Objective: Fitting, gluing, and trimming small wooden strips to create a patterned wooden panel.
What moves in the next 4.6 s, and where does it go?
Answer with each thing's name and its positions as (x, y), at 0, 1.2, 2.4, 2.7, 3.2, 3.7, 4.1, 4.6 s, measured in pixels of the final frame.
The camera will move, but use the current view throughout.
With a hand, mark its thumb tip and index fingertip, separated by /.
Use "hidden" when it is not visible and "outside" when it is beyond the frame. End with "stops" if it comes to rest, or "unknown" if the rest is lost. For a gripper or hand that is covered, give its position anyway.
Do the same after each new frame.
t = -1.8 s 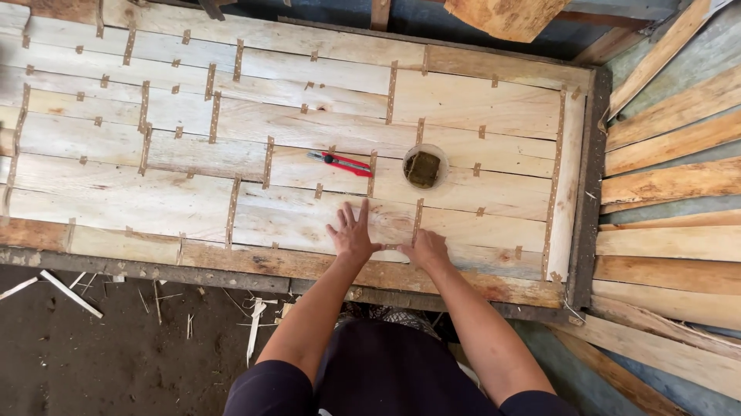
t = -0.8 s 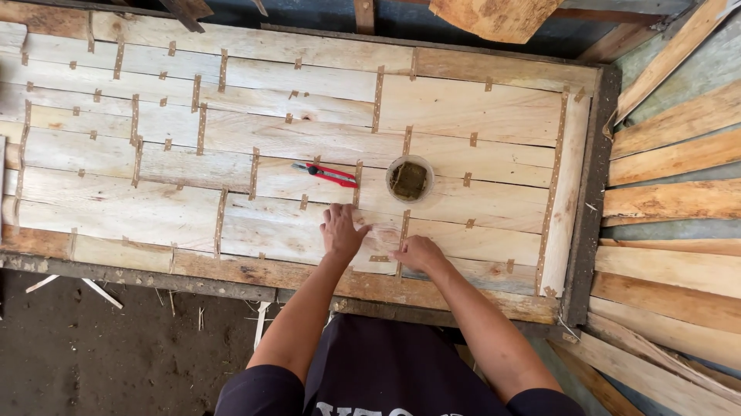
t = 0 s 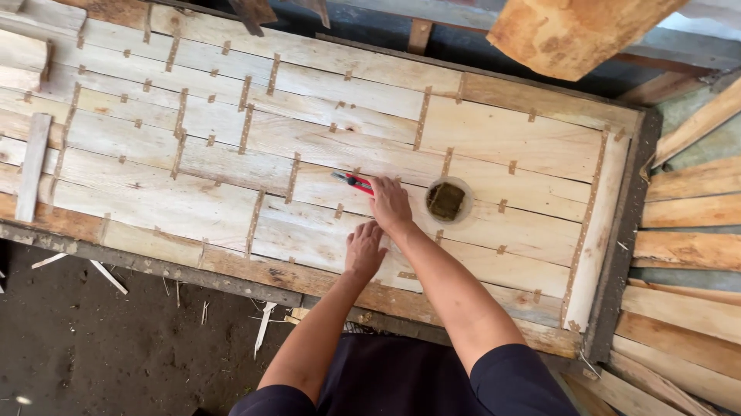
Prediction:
red utility knife: (358, 183) (415, 233) (415, 234) (416, 234) (416, 234) (425, 236) (426, 238) (436, 236)
right hand: (370, 196)/(369, 177) (423, 242)/(425, 233) (426, 241)/(426, 235) (426, 242)/(426, 235) (425, 239)/(426, 233) (432, 244)/(435, 237) (434, 250)/(438, 238) (417, 276)/(424, 271)

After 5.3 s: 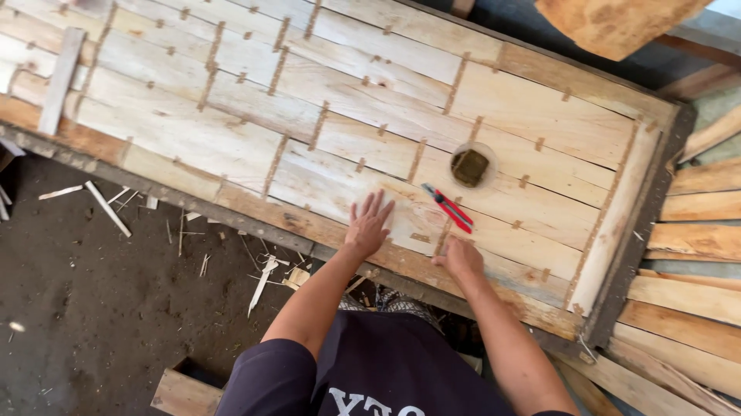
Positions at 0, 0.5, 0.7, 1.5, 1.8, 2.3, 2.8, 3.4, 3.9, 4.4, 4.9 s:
left hand: (388, 232)/(393, 199) (278, 218)/(256, 189) (273, 220)/(260, 190) (254, 235)/(254, 205) (227, 207)/(229, 186) (177, 176)/(169, 148) (181, 141)/(171, 112) (185, 136)/(178, 104) (187, 135)/(179, 103) (187, 142)/(174, 103) (189, 142)/(175, 103)
right hand: (429, 261)/(449, 255) (331, 245)/(339, 229) (322, 245)/(332, 220) (321, 245)/(333, 221) (323, 229)/(340, 225) (244, 158)/(249, 138) (201, 163)/(223, 125) (185, 104)/(190, 72) (172, 99)/(189, 69) (182, 95)/(196, 68) (181, 94)/(192, 66)

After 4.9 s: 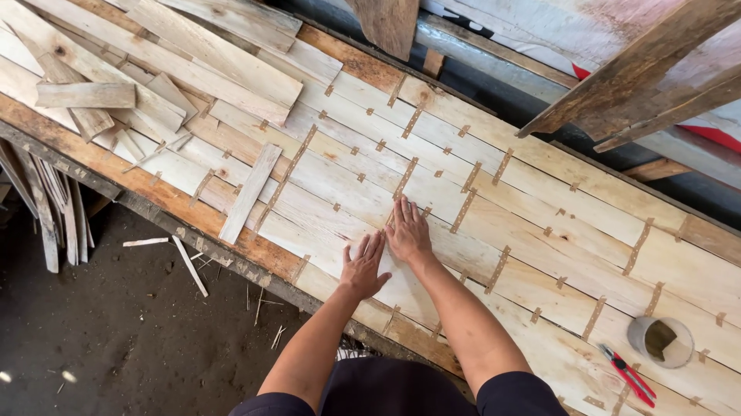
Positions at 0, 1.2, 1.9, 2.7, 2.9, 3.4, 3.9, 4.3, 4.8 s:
narrow pale veneer strip: (250, 193) (250, 193) (270, 193) (230, 169) (205, 165) (202, 173) stops
left hand: (390, 276)/(382, 235) (378, 258)/(378, 233) (271, 216)/(265, 188) (211, 183)/(211, 168) (212, 180)/(204, 157) (249, 219)/(243, 189) (238, 217)/(235, 185) (241, 218)/(246, 188) (250, 212)/(243, 179)
right hand: (385, 225)/(398, 200) (377, 231)/(389, 199) (328, 227)/(352, 199) stops

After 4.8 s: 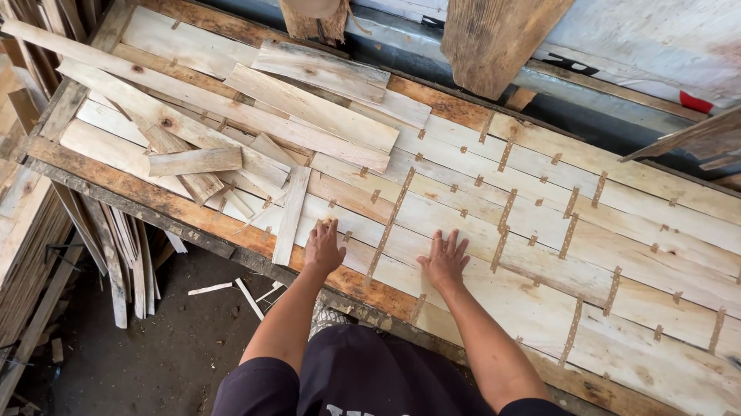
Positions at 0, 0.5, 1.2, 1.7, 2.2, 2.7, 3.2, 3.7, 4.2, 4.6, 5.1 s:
roll of brown paper tape: (313, 5) (313, 5) (313, 5) (313, 5) outside outside outside stops
length of brown perforated tape: hidden hidden hidden hidden (289, 89) (306, 95) (311, 81) (313, 85) (320, 92) (313, 67) (334, 133)
left hand: (343, 249)/(332, 218) (342, 226)/(337, 213) (302, 117)/(303, 118) (294, 75)/(300, 85) (256, 51)/(287, 54) (315, 139)/(312, 147) (300, 119)/(303, 118) (314, 43)/(313, 32) (317, 41)/(315, 47) (320, 79)/(321, 81) (346, 171)/(345, 163)
right hand: (418, 258)/(439, 230) (418, 249)/(438, 230) (344, 90)/(349, 84) (324, 24)/(332, 8) (293, 94)/(296, 103) (297, 71)/(308, 67) (317, 49)/(335, 41) (316, 27)/(318, 31) (327, 31)/(327, 39) (329, 69)/(328, 71) (355, 169)/(352, 174)

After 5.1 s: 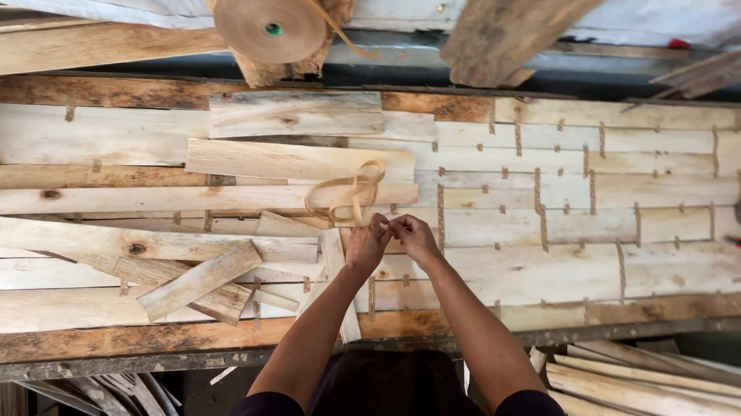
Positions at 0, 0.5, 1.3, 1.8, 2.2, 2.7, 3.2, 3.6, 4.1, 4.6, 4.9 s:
length of brown perforated tape: (351, 194) (370, 203) (392, 231) (419, 230) (435, 231) (488, 210) (503, 206) (527, 228) (526, 219) (581, 223) (620, 217)
left hand: (390, 231)/(384, 222) (439, 276)/(434, 277) (476, 298)/(473, 297) (506, 292)/(502, 290) (540, 279)/(535, 276) (588, 267)/(586, 264) (610, 256)/(607, 255) (634, 254)/(630, 254) (640, 254)/(635, 253) (685, 250)/(681, 250) (708, 252)/(704, 250)
right hand: (392, 222)/(389, 227) (474, 263)/(466, 264) (542, 320)/(553, 292) (539, 327)/(545, 296) (539, 331)/(544, 295) (601, 300)/(602, 279) (619, 290)/(626, 264) (621, 286)/(618, 263) (651, 275)/(648, 259) (694, 265)/(695, 248) (733, 252)/outside

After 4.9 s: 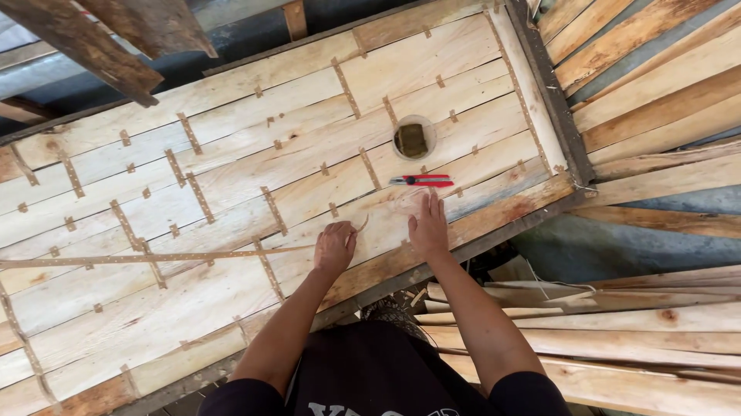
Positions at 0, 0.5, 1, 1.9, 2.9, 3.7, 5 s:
red utility knife: (423, 180) (417, 187) (409, 185) (389, 161) (380, 213) (389, 209) (395, 205)
length of brown perforated tape: (168, 257) (183, 262) (176, 257) (152, 260) (162, 262) (159, 266) (154, 270)
left hand: (354, 235)/(353, 234) (363, 234)/(361, 233) (358, 227)/(354, 223) (354, 208)/(354, 205) (362, 247)/(359, 240) (362, 248)/(359, 245) (343, 230)/(339, 229)
right hand: (411, 215)/(427, 193) (426, 205)/(431, 186) (421, 197)/(425, 192) (406, 177)/(397, 153) (395, 219)/(383, 206) (408, 212)/(395, 203) (411, 212)/(403, 198)

